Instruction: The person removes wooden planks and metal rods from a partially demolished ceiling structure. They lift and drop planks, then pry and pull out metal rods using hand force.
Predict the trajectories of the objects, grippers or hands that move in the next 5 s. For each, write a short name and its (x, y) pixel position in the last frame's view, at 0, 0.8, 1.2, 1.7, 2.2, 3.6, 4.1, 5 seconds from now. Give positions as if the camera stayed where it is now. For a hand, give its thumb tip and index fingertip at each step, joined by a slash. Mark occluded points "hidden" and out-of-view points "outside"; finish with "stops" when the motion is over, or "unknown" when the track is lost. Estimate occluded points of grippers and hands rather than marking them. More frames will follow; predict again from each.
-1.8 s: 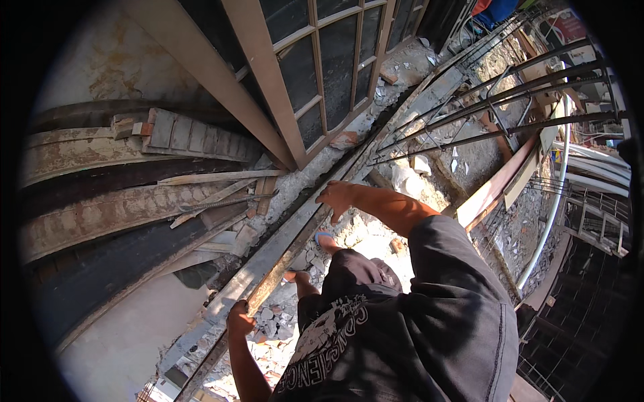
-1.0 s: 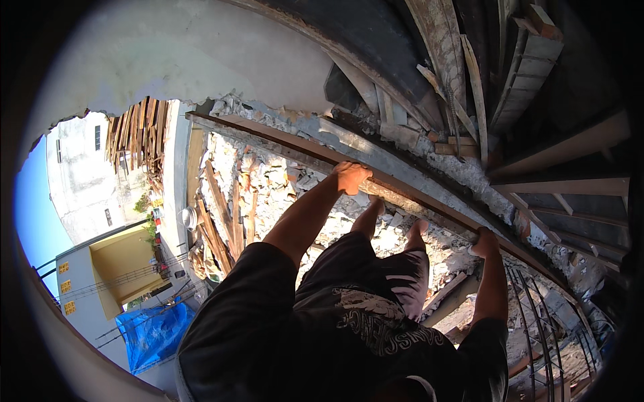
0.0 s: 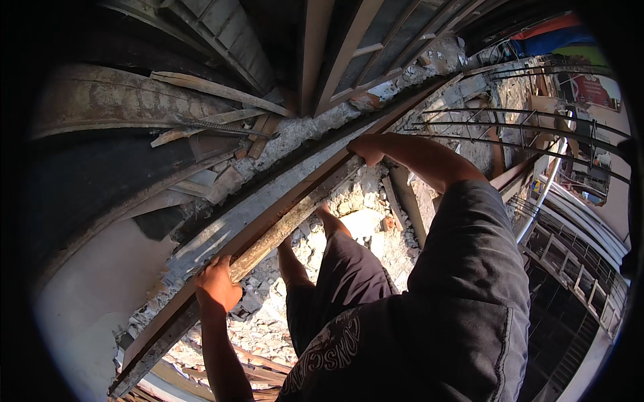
long wooden formwork plank: (307, 191) (310, 150) (295, 151) (312, 133) stops
left hand: (230, 279)/(226, 255) (217, 255)/(212, 237) (230, 240)/(216, 208) (276, 260)/(277, 236) (546, 231)/(562, 196) (509, 136)/(490, 133) (515, 115)/(496, 126) (492, 118)/(486, 115)
right hand: (367, 163)/(353, 155) (358, 229)/(354, 218) (388, 288)/(390, 280) (384, 336)/(381, 334) (390, 323)/(389, 317) (503, 241)/(500, 239) (519, 200)/(516, 197) (528, 142)/(526, 141)

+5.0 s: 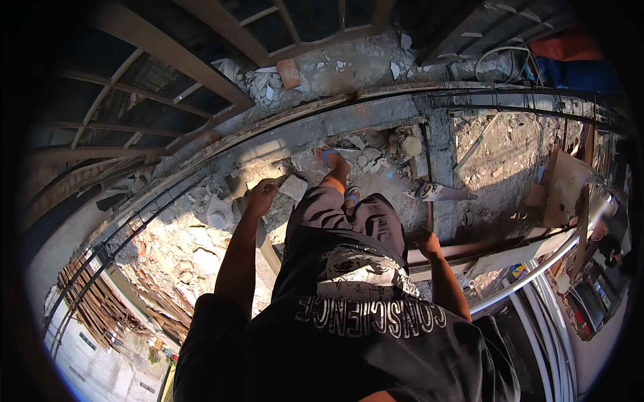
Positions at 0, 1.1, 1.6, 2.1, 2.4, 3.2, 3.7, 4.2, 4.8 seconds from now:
long wooden formwork plank: (186, 163) (186, 163) (186, 163) (186, 163) (186, 163) (186, 163) (186, 163) (186, 163) (232, 138)
left hand: (276, 189)/(274, 182) (317, 208)/(315, 202) (313, 214)/(309, 208) (317, 230)/(316, 226) (308, 231)/(304, 226) (288, 203)/(287, 199) (334, 215)/(335, 217) (310, 132)/(306, 135) (329, 109)/(321, 100)
right hand: (414, 237)/(413, 234) (400, 201)/(400, 199) (405, 195)/(404, 193) (404, 186)/(403, 182) (397, 180)/(397, 174) (375, 100)/(363, 88) (350, 58)/(345, 54) (361, 83)/(360, 82) (356, 92)/(357, 92)

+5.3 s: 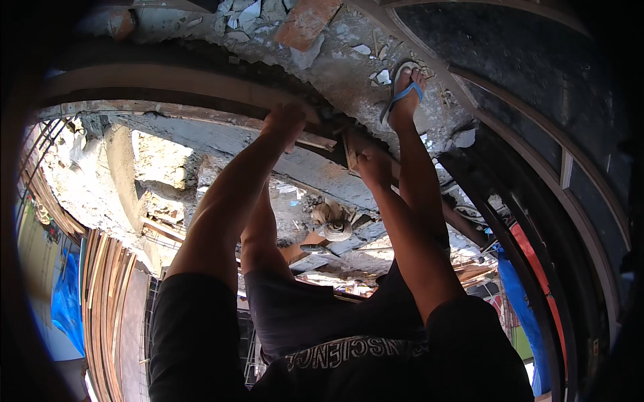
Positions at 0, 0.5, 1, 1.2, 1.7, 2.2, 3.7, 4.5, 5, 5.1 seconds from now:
long wooden formwork plank: (156, 90) (170, 97) (180, 99) (183, 101) (181, 102) (181, 101) (180, 102) (191, 106) stops
right hand: (357, 154)/(362, 151) (347, 134)/(352, 133) (352, 136)/(352, 134) (348, 123)/(347, 113) (342, 141)/(332, 126) (341, 145)/(334, 131) (337, 144)/(333, 129) (330, 137)/(326, 132) (326, 131)/(326, 132) (326, 131)/(326, 132)

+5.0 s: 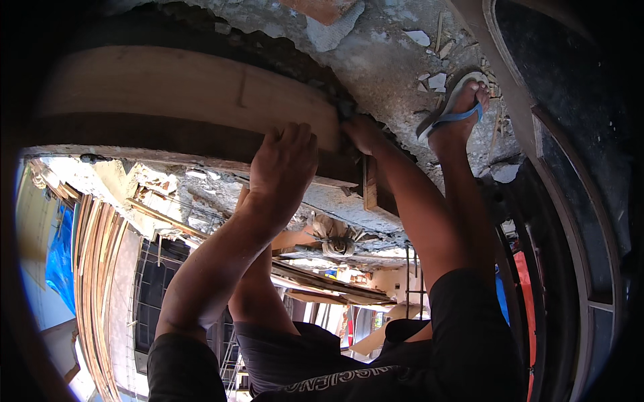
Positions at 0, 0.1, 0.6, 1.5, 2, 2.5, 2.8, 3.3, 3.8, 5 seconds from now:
long wooden formwork plank: (161, 98) (157, 95) (156, 85) hidden hidden hidden hidden hidden hidden hidden
left hand: (295, 162)/(302, 146) (298, 160)/(304, 145) (326, 148)/(324, 136) (232, 316)/(227, 305) (340, 307)/(342, 300) (223, 307)/(219, 292) (218, 296)/(217, 288) (214, 282)/(221, 279) (170, 283)/(181, 279) unknown
right hand: (343, 132)/(344, 131) (344, 132)/(343, 132) (374, 122)/(377, 125) outside/(314, 396) outside unknown

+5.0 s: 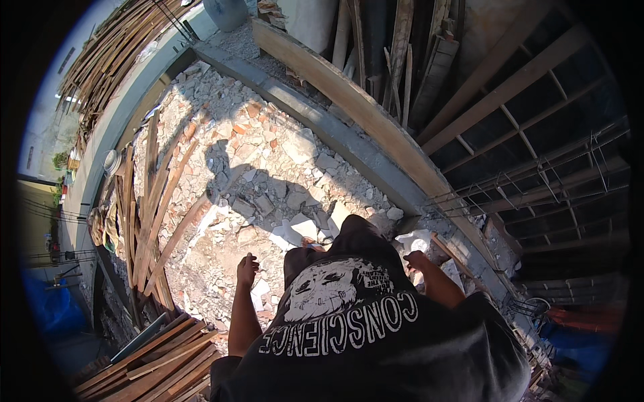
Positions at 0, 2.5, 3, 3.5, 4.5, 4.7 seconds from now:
ribbed steel rebar crowbar: hidden hidden (383, 324) (292, 317) (382, 373) (416, 379)

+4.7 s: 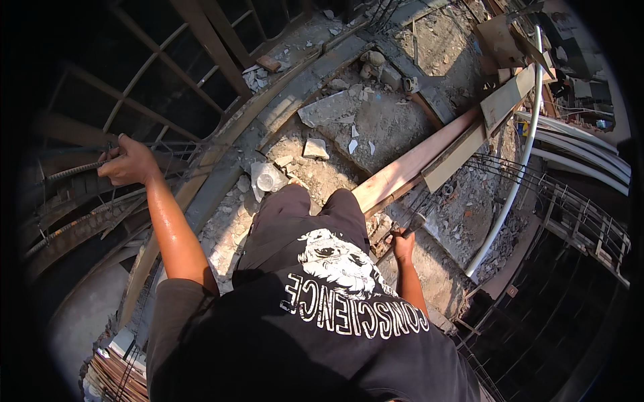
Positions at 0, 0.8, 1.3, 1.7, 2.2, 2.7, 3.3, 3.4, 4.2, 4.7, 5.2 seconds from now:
ribbed steel rebar crowbar: (396, 239) (443, 78) outside outside outside outside (270, 16) (271, 20) (259, 46) (271, 30) (306, 19)
right hand: (393, 232)/(396, 240) (444, 66)/(452, 73) outside outside outside outside (261, 12)/(268, 10) (262, 20)/(268, 16) (294, 45)/(282, 47) (299, 25)/(297, 27) outside

